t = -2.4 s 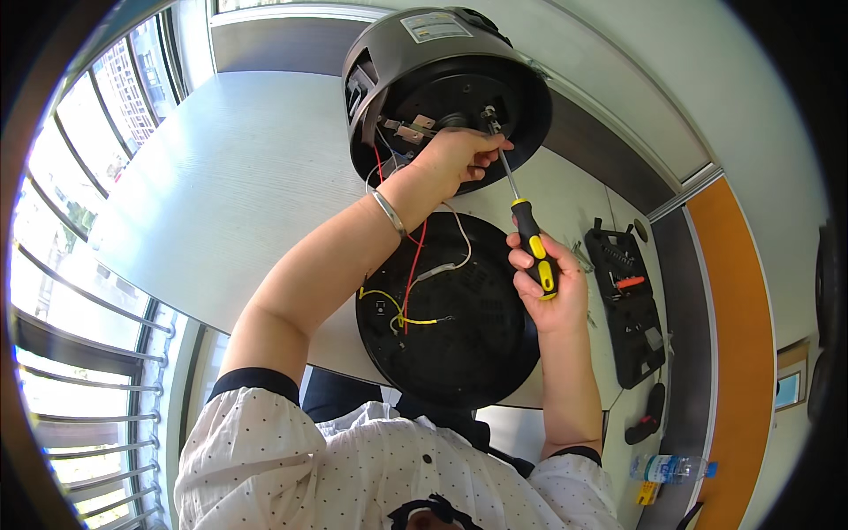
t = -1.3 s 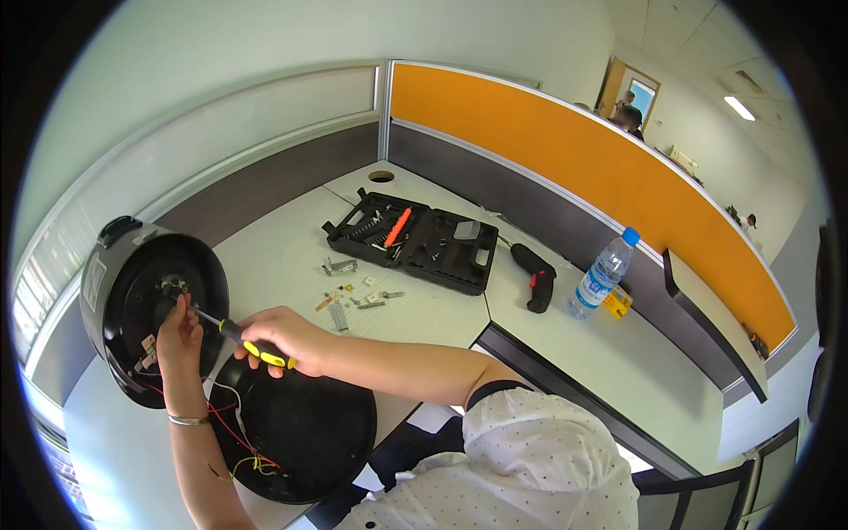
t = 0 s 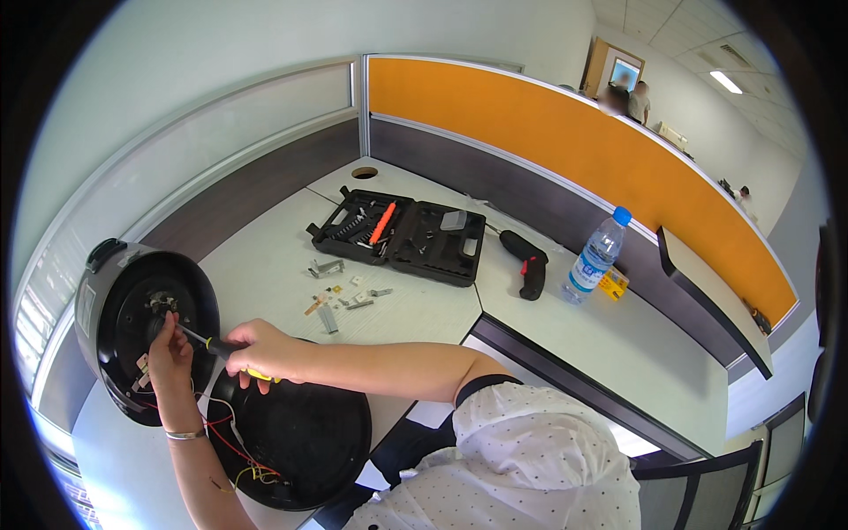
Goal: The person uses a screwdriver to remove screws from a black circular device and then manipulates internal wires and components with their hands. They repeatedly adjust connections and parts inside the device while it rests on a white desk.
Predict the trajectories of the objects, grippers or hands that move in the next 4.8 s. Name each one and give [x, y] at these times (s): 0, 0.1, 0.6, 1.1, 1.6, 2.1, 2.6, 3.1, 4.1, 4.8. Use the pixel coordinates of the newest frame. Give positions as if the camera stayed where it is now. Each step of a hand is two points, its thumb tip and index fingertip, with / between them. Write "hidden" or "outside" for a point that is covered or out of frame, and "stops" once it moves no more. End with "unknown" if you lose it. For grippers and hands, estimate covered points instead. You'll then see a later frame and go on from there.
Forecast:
yellow and black screwdriver: [225, 351] [226, 349] [242, 336] [243, 339] [241, 346] [281, 341] [424, 324] [380, 339] [372, 315] [372, 315]
thin white wire: hidden hidden [155, 389] [154, 390] [151, 393] [177, 405] [186, 428] [189, 421] [180, 443] [180, 443]
left hand: [166, 313]/[173, 315] [167, 310]/[174, 312] [182, 300]/[189, 303] [181, 297]/[189, 304] [179, 302]/[185, 315] [163, 356]/[170, 353] [175, 437]/[178, 429] [182, 440]/[173, 431] [182, 411]/[141, 417] [157, 392]/[143, 389]
right hand: [230, 368]/[232, 368] [228, 362]/[230, 364] [240, 331]/[230, 344] [237, 327]/[223, 353] [224, 333]/[216, 357] [271, 346]/[271, 353] [438, 339]/[424, 314] [397, 345]/[383, 338] [333, 310]/[312, 288] [206, 252]/[210, 249]

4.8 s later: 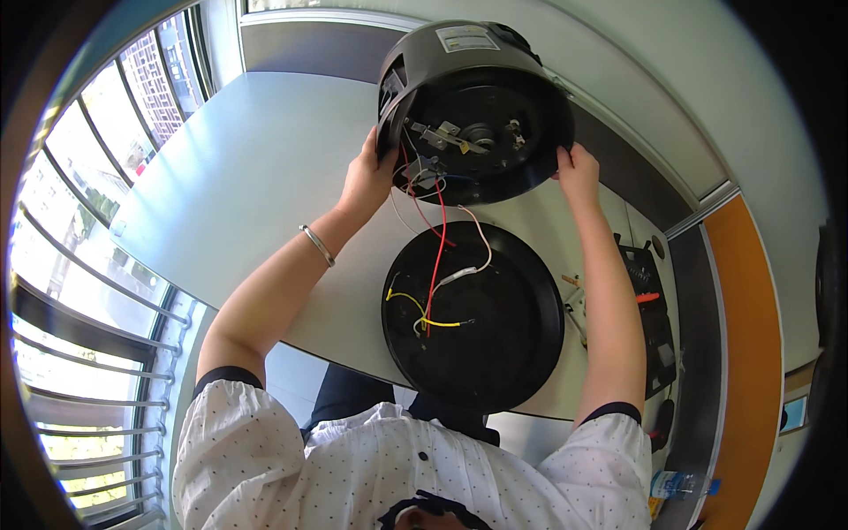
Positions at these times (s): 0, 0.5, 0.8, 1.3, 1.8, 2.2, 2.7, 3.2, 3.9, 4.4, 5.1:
grey rice cooker body with black underside: [474, 113] [482, 130] [486, 133] [487, 135] [489, 136] [488, 135] [487, 135] [485, 131] [496, 132] [525, 139] [529, 137]
metal switch lever: [443, 135] [443, 135] [443, 135] [443, 135] [460, 138] [462, 136] [457, 139] [427, 132] [453, 157] [469, 168] [480, 159]
left hand: [393, 152]/[379, 132] [398, 124]/[407, 129] [402, 125]/[411, 132] [418, 144]/[411, 127] [444, 122]/[442, 132] [454, 121]/[450, 131] [437, 131]/[444, 137] [425, 156]/[413, 140] [430, 161]/[418, 147] [439, 182]/[432, 125] [440, 177]/[431, 126]
right hand: [555, 146]/[555, 147] [565, 183]/[569, 191] [568, 191]/[572, 190] [572, 192]/[577, 199] [572, 195]/[576, 194] [572, 194]/[576, 188] [530, 177]/[542, 157] [441, 136]/[452, 135] [462, 163]/[468, 157] [474, 180]/[481, 177] [487, 173]/[492, 167]

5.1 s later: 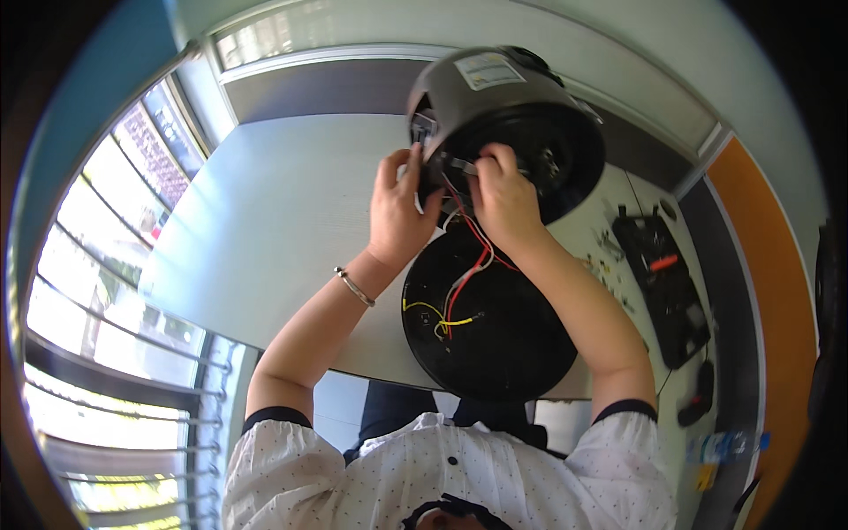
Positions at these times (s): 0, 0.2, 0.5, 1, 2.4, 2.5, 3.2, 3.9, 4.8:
grey rice cooker body with black underside: [506, 135] [500, 133] [494, 133] [499, 136] [486, 137] [487, 137] [497, 136] [509, 147] [496, 138]
metal switch lever: [466, 167] [475, 168] [478, 168] [483, 173] hidden hidden hidden hidden hidden
left hand: [436, 191]/[416, 146] [450, 189]/[426, 149] [446, 188]/[429, 145] [445, 190]/[433, 147] [437, 178]/[426, 154] [438, 178]/[427, 154] [433, 167]/[421, 142] [427, 168]/[415, 143] [439, 171]/[421, 133]
right hand: [478, 178]/[481, 171] [479, 176]/[484, 169] [478, 174]/[484, 165] [470, 178]/[474, 160] [461, 141]/[456, 144] [461, 141]/[456, 145] [450, 146]/[445, 146] [456, 178]/[457, 170] [457, 170]/[459, 157]

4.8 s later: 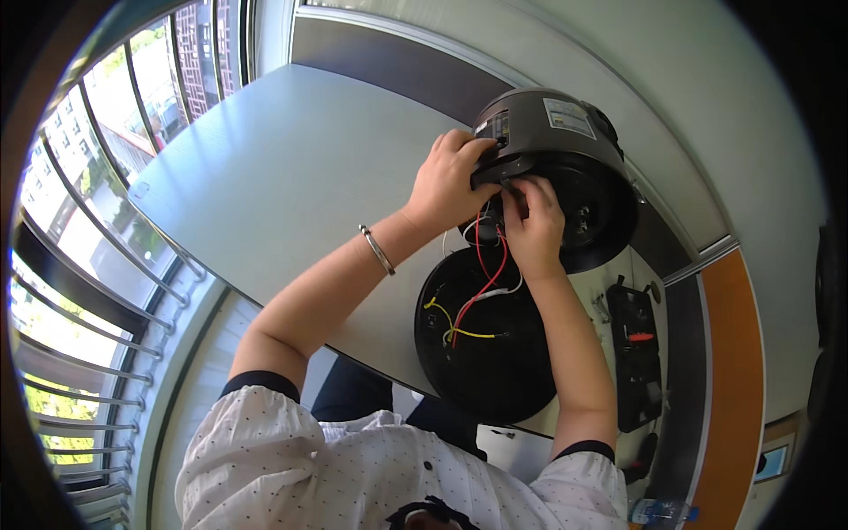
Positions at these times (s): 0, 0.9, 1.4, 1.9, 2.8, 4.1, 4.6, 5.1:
metal switch lever: hidden [496, 186] [501, 191] [501, 191] [506, 195] [506, 194] [522, 201] [524, 202]
left hand: [490, 187]/[488, 146] [480, 181]/[475, 148] [472, 175]/[465, 143] [469, 177]/[461, 146] [469, 177]/[458, 146] [471, 174]/[465, 144] [479, 180]/[470, 148] [485, 181]/[476, 149]
right hand: [507, 193]/[514, 182] [515, 209]/[528, 190] [597, 254]/[618, 248] [606, 244]/[615, 243] [543, 248]/[545, 221] [539, 239]/[537, 213] [562, 234]/[554, 223] [569, 236]/[559, 223]

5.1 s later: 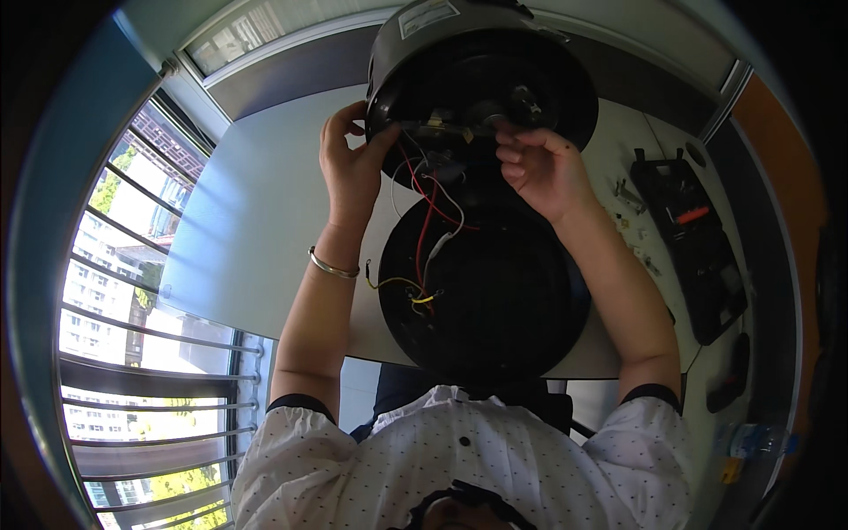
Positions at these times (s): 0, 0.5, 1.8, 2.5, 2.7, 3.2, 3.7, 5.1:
left hand: [397, 131]/[370, 107] [392, 126]/[368, 103] [393, 123]/[368, 104] [394, 125]/[369, 103] [396, 126]/[370, 104] [398, 126]/[373, 104] [404, 129]/[377, 104] [423, 133]/[389, 105]
right hand: [523, 134]/[505, 126] [516, 142]/[489, 120] [536, 105]/[538, 98] [540, 90]/[525, 91] [536, 93]/[529, 98] [542, 87]/[536, 89] [546, 88]/[533, 81] [536, 83]/[534, 96]

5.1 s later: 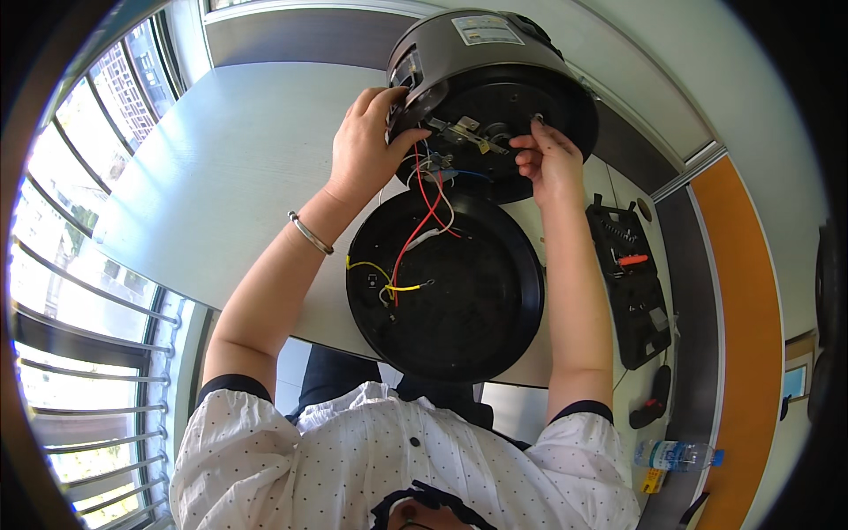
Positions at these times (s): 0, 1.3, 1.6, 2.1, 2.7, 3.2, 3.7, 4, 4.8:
metal switch lever: [464, 132] [461, 128] [451, 130] [438, 134] [447, 141] [456, 148] [452, 148] [450, 146] [468, 147]
left hand: [427, 130]/[403, 94] [495, 176]/[509, 167] [491, 161]/[491, 158] [490, 153]/[496, 148] [494, 141]/[510, 133] [375, 112]/[375, 111] [404, 94]/[386, 118] [404, 93]/[385, 121] [429, 99]/[430, 65]
right hand: [537, 118]/[531, 127] [544, 132]/[533, 129] [546, 125]/[544, 135] [540, 120]/[534, 127] [542, 127]/[528, 129] [466, 169]/[467, 141] [473, 162]/[471, 159] [473, 158]/[473, 156] [536, 134]/[536, 121]

